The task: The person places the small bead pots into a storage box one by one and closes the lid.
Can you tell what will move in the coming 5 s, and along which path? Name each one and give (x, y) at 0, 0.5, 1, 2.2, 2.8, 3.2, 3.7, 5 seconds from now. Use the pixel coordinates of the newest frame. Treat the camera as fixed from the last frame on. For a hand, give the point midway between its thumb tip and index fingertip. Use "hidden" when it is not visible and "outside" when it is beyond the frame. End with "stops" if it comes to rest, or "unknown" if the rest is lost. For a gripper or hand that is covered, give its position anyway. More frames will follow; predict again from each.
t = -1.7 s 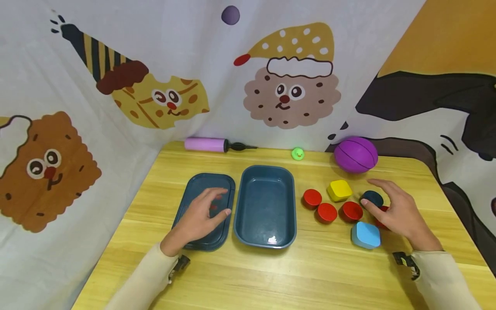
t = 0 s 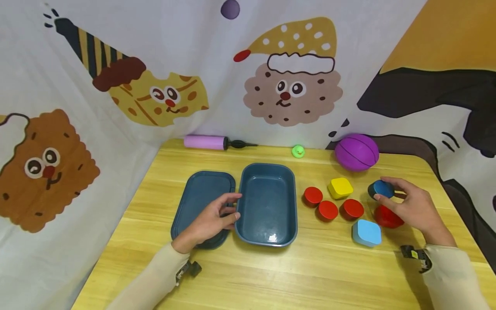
round bead pot with blue lid: (381, 190) (363, 187) (331, 189) (260, 219) (249, 228) stops
right hand: (380, 188) (362, 187) (330, 189) (255, 220) (246, 231) (247, 229) (267, 218) (367, 198)

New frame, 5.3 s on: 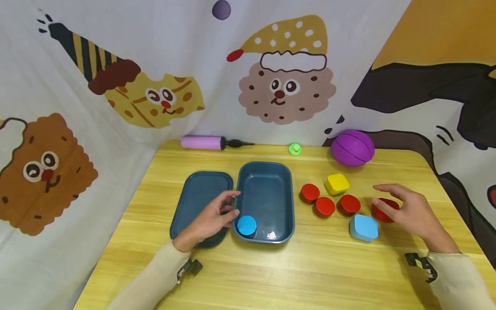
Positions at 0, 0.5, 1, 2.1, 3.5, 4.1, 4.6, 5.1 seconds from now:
square bead pot with red lid: (385, 209) (386, 210) (388, 205) (348, 196) (304, 190) (275, 211) (265, 223) (268, 228)
right hand: (376, 196) (382, 208) (386, 204) (351, 193) (300, 198) (270, 220) (264, 233) (263, 231)

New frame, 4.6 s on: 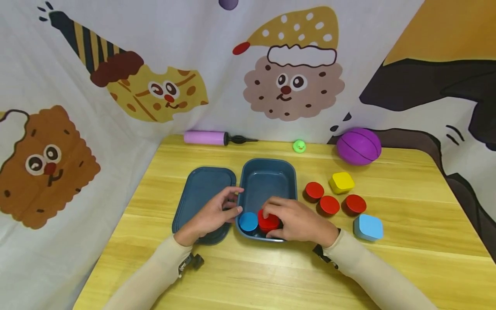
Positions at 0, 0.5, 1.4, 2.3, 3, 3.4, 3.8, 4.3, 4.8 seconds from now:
square yellow bead pot: (341, 183) (341, 183) (341, 183) (341, 183) (341, 183) (342, 184) (343, 181) (341, 178) (321, 177)
right hand: (267, 231) (266, 229) (295, 195) (345, 177) (349, 180) (346, 182) (346, 179) (343, 176) (323, 175)

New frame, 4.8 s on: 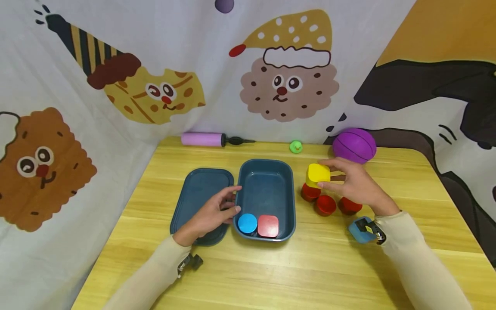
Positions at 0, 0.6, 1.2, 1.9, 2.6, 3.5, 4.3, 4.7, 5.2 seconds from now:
square yellow bead pot: (318, 176) (286, 179) (258, 193) (249, 203) stops
right hand: (320, 174) (286, 180) (256, 194) (247, 206) (257, 200) (321, 188) (365, 205) (366, 222) (362, 228)

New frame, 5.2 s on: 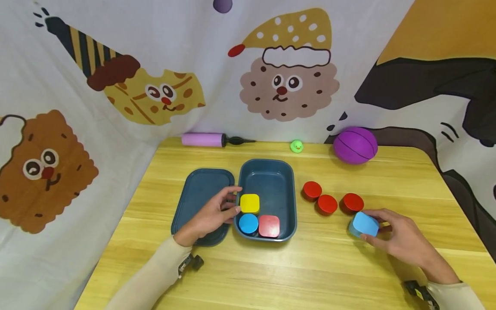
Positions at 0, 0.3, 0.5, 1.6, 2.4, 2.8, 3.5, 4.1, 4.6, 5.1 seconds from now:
square light blue bead pot: (363, 226) (365, 216) (360, 208) (290, 191) (269, 204) stops
right hand: (363, 227) (365, 218) (361, 210) (289, 191) (267, 207) (268, 206) (292, 189) (332, 180) (352, 193) (354, 203)

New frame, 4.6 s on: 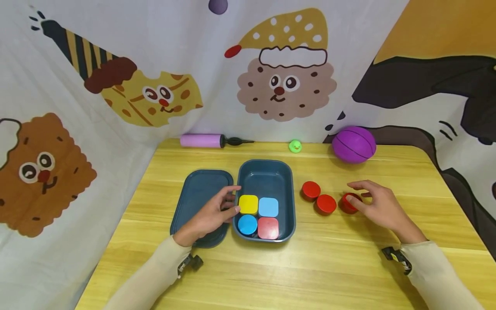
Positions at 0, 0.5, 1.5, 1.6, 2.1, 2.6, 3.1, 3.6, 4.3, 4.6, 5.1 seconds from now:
round bead pot with red lid: (350, 203) (351, 203) (343, 185) (339, 183) (319, 178) (292, 172) (265, 174) (253, 183) (249, 187) stops
right hand: (350, 193) (352, 202) (344, 184) (340, 182) (320, 176) (292, 172) (263, 174) (251, 183) (250, 186) (251, 186) (263, 182)

